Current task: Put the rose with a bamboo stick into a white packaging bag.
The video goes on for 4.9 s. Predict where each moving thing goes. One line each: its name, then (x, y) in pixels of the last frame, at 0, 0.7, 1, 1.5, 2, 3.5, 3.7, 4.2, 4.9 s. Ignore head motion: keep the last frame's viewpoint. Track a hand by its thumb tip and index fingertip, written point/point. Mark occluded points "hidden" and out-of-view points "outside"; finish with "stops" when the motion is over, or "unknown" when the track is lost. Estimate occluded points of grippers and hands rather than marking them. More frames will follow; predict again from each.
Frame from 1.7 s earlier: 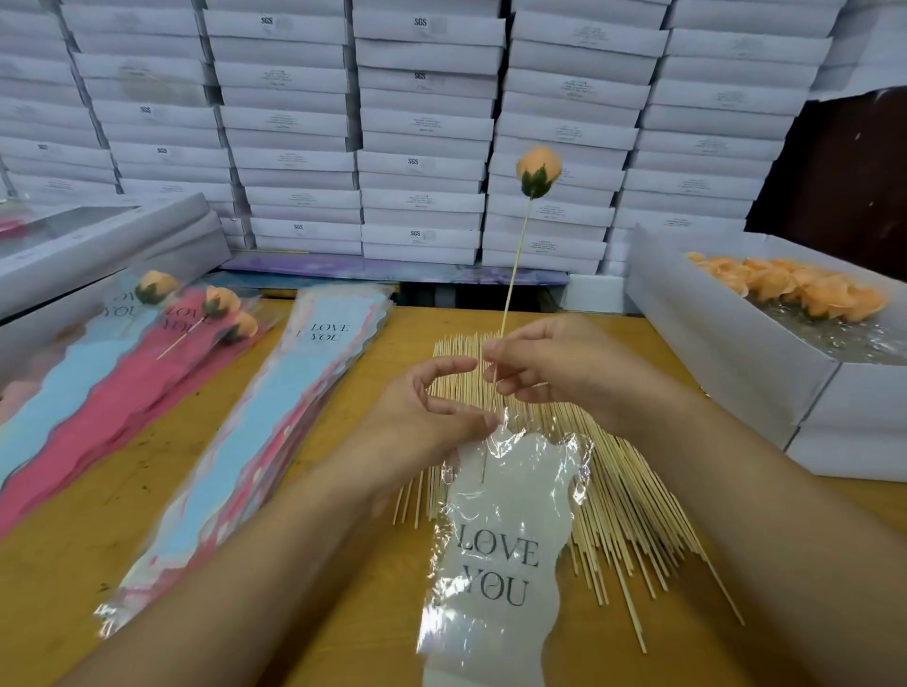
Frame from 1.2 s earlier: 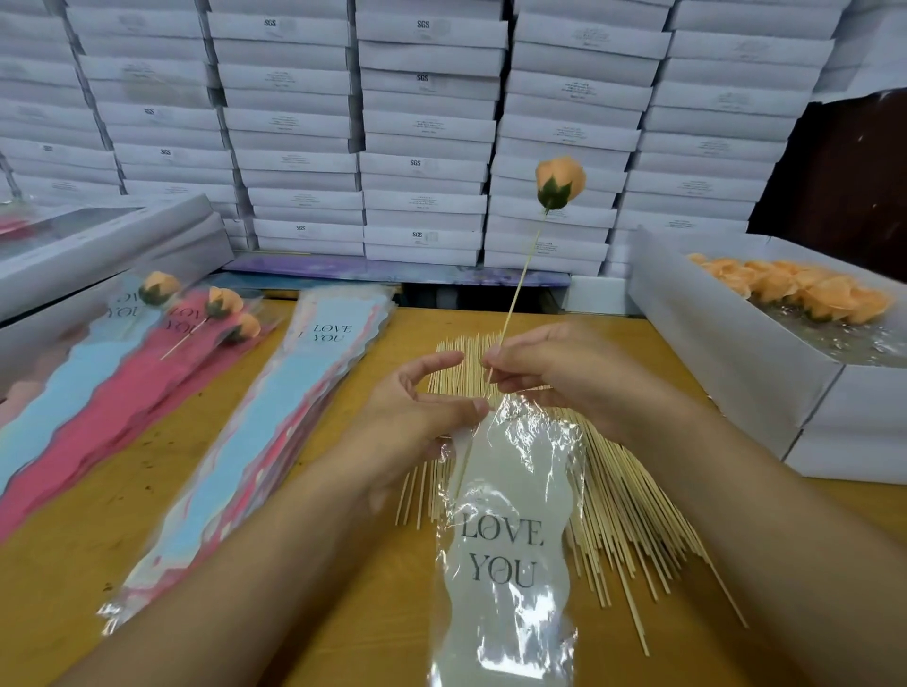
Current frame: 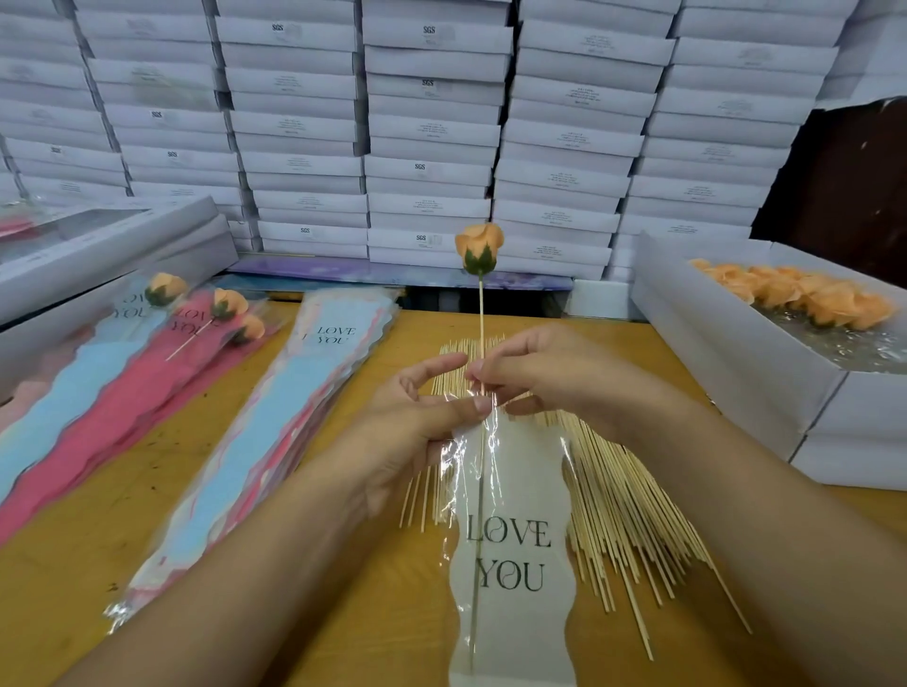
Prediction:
orange rose with bamboo stem: (479, 249) (484, 308) (493, 316) (486, 341) (499, 345) (506, 355) (503, 361) (487, 373) (485, 411)
white LOVE YOU packaging bag: (512, 630) (511, 622) (518, 627) (515, 625) (517, 629) (504, 615) (495, 612) (483, 609) (470, 609)
left hand: (494, 412)/(476, 358) (494, 413)/(475, 360) (502, 417)/(485, 362) (499, 416)/(476, 360) (504, 424)/(487, 367) (519, 450)/(486, 429) (511, 436)/(490, 431) (497, 408)/(493, 414) (488, 395)/(475, 395)
right hand: (467, 369)/(463, 381) (473, 379)/(469, 389) (480, 352)/(480, 367) (471, 380)/(475, 391) (474, 363)/(490, 324) (495, 339)/(493, 327) (500, 347)/(489, 335) (486, 355)/(476, 347) (494, 322)/(472, 368)

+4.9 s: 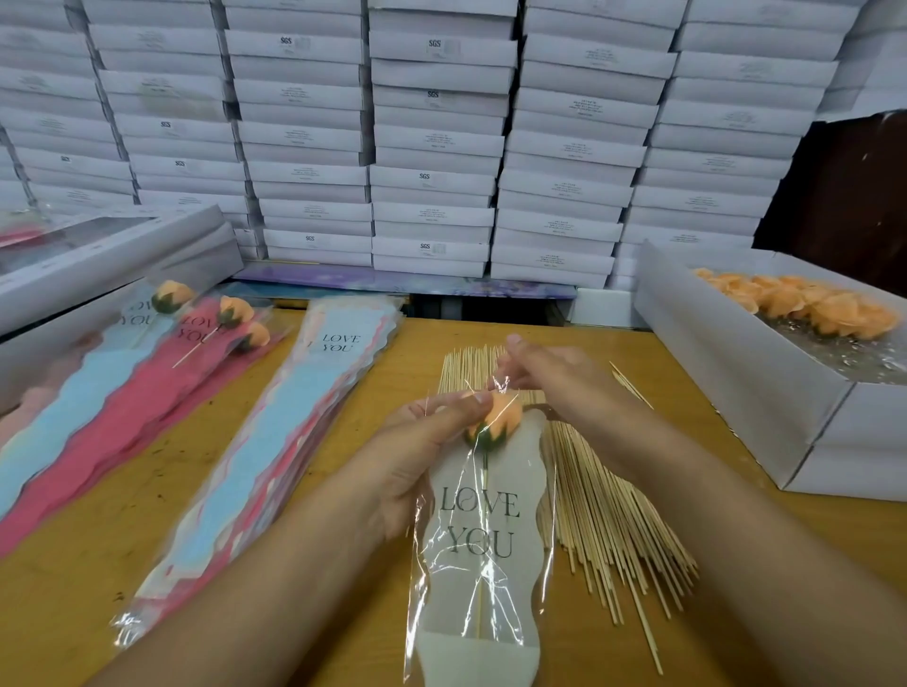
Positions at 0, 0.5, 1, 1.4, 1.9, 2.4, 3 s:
orange rose with bamboo stem: (492, 421) (490, 438) (472, 449) (458, 428) (531, 379) (567, 342) (583, 330)
white LOVE YOU packaging bag: (478, 620) (473, 620) (466, 619) (490, 597) (535, 537) (541, 484) (557, 475)
left hand: (495, 405)/(481, 404) (494, 409)/(480, 402) (481, 408)/(464, 391) (459, 377)/(453, 375) (524, 450)/(513, 441) (548, 507)/(552, 500) (559, 543)/(570, 530)
right hand: (501, 332)/(479, 378) (499, 331)/(483, 392) (533, 341)/(514, 361) (468, 528)/(454, 525) (527, 450)/(515, 440) (555, 415)/(542, 415) (555, 424)/(551, 428)

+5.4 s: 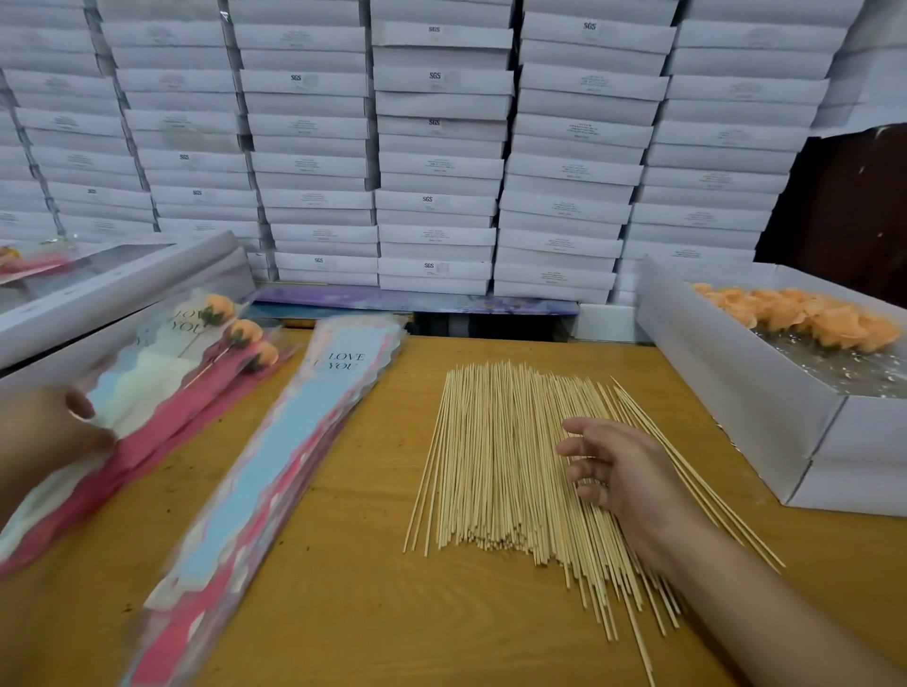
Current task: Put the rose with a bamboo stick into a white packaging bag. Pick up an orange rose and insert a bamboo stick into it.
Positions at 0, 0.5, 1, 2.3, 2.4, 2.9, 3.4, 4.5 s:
white box of orange roses: (787, 375) (787, 375) (787, 375) (808, 359) (811, 360) (810, 372) (789, 376) (789, 376)
right hand: (581, 433)/(558, 425) (578, 435)/(556, 425) (577, 437)/(559, 424) (774, 333)/(814, 379) (762, 364)/(802, 393) (773, 376)/(780, 395) (775, 317)/(815, 357) (838, 352)/(848, 357)

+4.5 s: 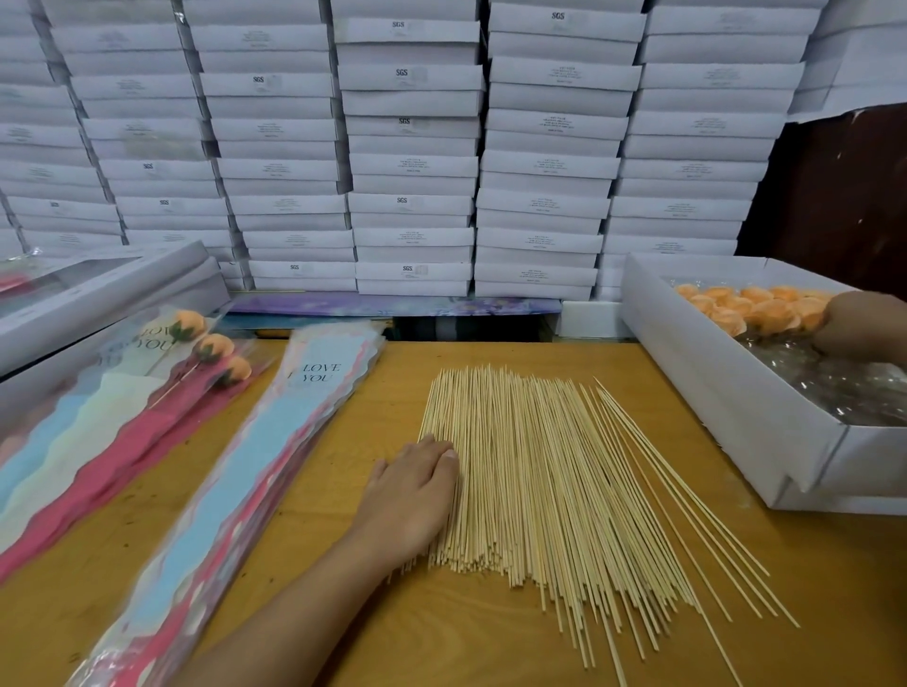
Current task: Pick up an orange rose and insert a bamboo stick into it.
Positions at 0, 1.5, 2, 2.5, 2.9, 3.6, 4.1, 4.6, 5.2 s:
orange rose head: hidden hidden hidden hidden (526, 413) (460, 436) (430, 422) (413, 415) (372, 396)
bamboo stick: hidden hidden hidden hidden hidden hidden hidden (569, 479) (584, 446)

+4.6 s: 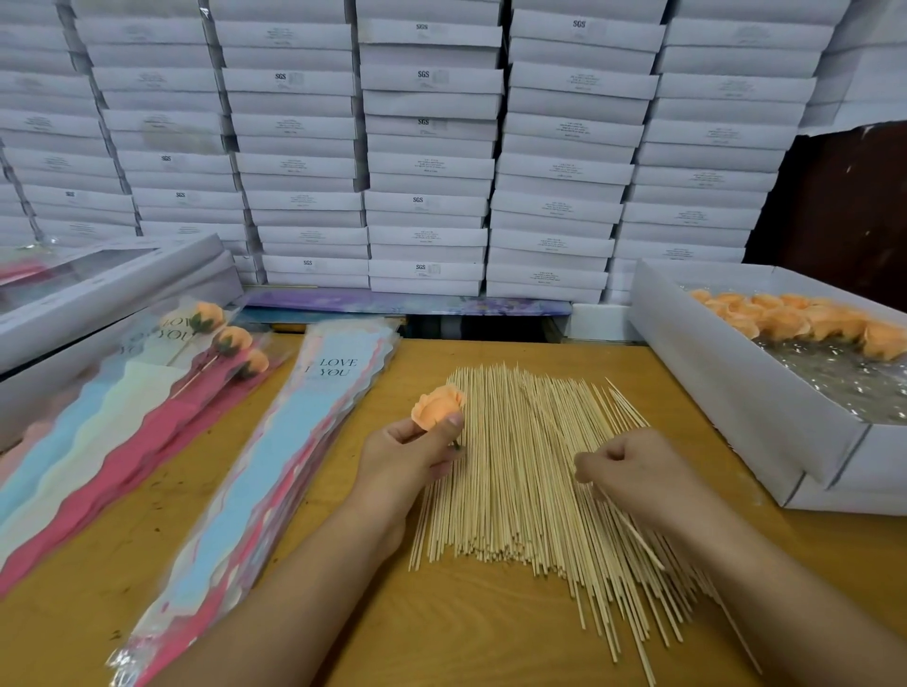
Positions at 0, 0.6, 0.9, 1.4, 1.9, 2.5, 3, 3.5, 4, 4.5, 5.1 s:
orange rose head: (438, 409) (399, 390) (382, 386) (382, 387) (380, 388) (378, 387) (384, 389) (381, 391) (383, 393) stops
bamboo stick: (590, 475) (607, 442) (608, 456) (599, 472) (598, 470) (598, 468) (598, 473) (594, 471) (594, 467) stops
left hand: (459, 416)/(450, 419) (418, 396)/(424, 399) (399, 386)/(411, 389) (400, 385)/(411, 389) (397, 385)/(409, 388) (396, 384)/(405, 390) (404, 389)/(414, 392) (399, 390)/(409, 391) (400, 395)/(410, 395) (405, 396)/(414, 394) (408, 397)/(417, 397)
right hand: (575, 456)/(587, 494) (619, 452)/(602, 450) (616, 463)/(606, 480) (608, 478)/(603, 504) (604, 471)/(594, 485) (605, 472)/(597, 486) (601, 474)/(598, 492) (590, 478)/(596, 482) (593, 469)/(593, 485) (601, 463)/(602, 489) (590, 470)/(594, 474)

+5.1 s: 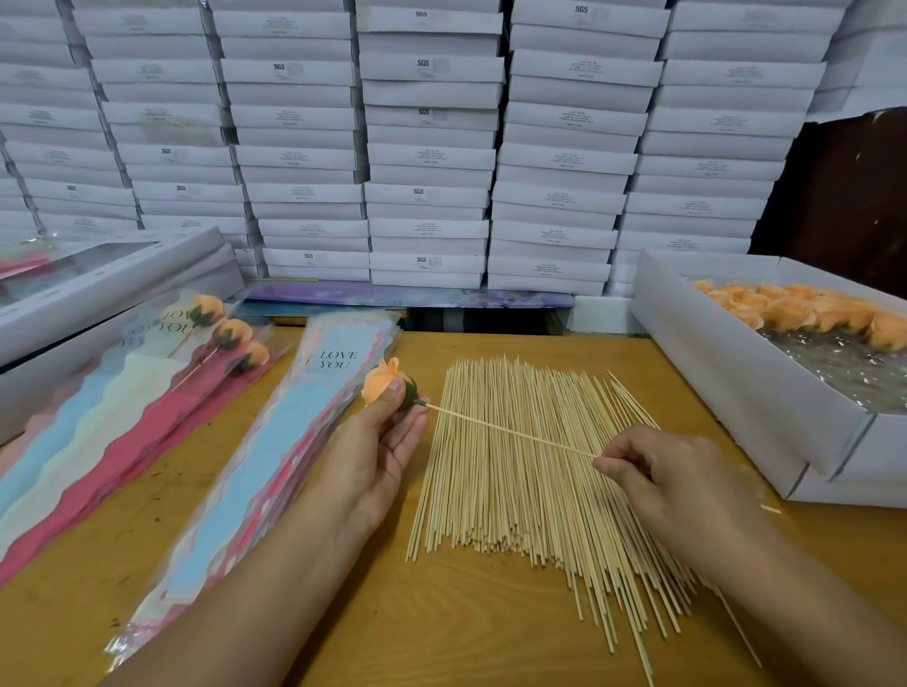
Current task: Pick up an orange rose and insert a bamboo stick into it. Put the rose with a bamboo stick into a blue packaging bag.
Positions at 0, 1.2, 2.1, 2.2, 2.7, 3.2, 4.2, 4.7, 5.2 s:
orange rose head: (387, 385) (407, 367) (497, 290) (497, 290) (497, 296) (489, 331) (556, 285) (459, 293) (524, 285)
bamboo stick: (592, 455) (575, 514) (603, 467) (602, 467) (601, 471) (603, 482) (605, 465) (554, 490) (580, 464)
blue LOVE YOU packaging bag: (264, 452) (264, 452) (258, 451) (255, 451) (231, 456) (251, 468) (571, 550) (549, 574) (540, 598)
left hand: (406, 388)/(416, 388) (425, 357)/(435, 373) (295, 414)/(254, 422) (283, 417)/(247, 426) (260, 413)/(243, 421) (280, 407)/(282, 416) (559, 534)/(560, 514) (535, 432)/(547, 432) (522, 466)/(529, 453)
right hand: (589, 461)/(592, 465) (564, 516)/(563, 537) (596, 476)/(580, 475) (596, 474)/(579, 474) (596, 477)/(580, 475) (591, 483)/(578, 485) (592, 458)/(572, 459) (554, 511)/(539, 513) (574, 475)/(555, 476)

